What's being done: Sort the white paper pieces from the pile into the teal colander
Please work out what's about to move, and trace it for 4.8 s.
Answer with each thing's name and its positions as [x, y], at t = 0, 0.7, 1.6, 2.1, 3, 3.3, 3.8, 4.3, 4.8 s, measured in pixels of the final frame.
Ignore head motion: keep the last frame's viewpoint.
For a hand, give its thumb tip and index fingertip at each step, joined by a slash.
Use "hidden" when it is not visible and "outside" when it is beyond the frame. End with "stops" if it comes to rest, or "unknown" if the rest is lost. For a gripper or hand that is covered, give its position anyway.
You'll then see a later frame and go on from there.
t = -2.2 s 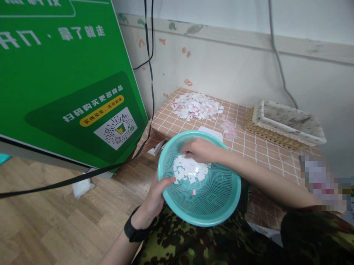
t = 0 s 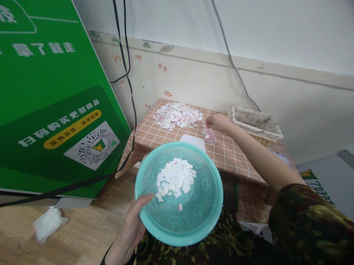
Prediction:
right hand: [209, 126]/[208, 126] [211, 124]/[209, 126] [175, 177]/[174, 180] [178, 176]/[180, 181] [182, 184]/[184, 190] [180, 180]/[176, 183] [180, 178]/[183, 177] [200, 127]/[200, 125] [205, 126]/[204, 126]

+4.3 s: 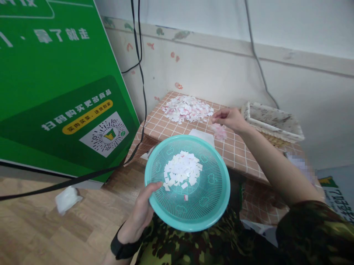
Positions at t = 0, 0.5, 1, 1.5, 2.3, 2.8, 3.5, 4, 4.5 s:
right hand: [211, 122]/[212, 120] [216, 121]/[215, 121] [213, 121]/[212, 120] [209, 121]/[206, 120] [215, 120]/[214, 123] [214, 123]/[211, 121] [194, 172]/[196, 174] [195, 166]/[194, 172] [192, 178]/[195, 180]

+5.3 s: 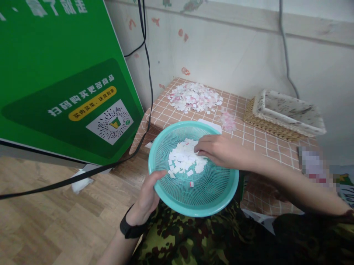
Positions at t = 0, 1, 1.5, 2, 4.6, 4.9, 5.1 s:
teal plastic colander: [194, 169] [195, 170] [195, 170] [194, 169] hidden [173, 182] [175, 178]
white plastic scraper card: [210, 125] [210, 125] [210, 125] [210, 125] [205, 132] [208, 126] [223, 115]
right hand: [201, 152]/[199, 155] [234, 111]/[230, 111] [235, 112]/[232, 109] unknown

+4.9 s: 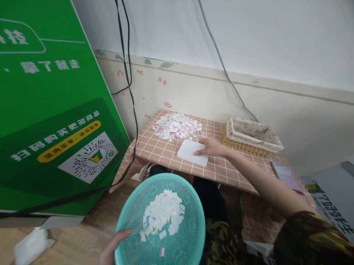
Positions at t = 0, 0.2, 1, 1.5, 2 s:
teal plastic colander: [160, 225] [163, 219] [172, 198] stops
white plastic scraper card: [192, 152] [204, 141] [200, 143] [191, 139] [190, 136]
left hand: [134, 230]/[136, 230] [138, 221]/[139, 220] [152, 195]/[155, 192] [153, 188]/[155, 187] [155, 191]/[157, 190]
right hand: [196, 155]/[199, 149] [206, 139]/[207, 137] [203, 141]/[204, 137] [194, 142]/[195, 136] [195, 137]/[194, 131]

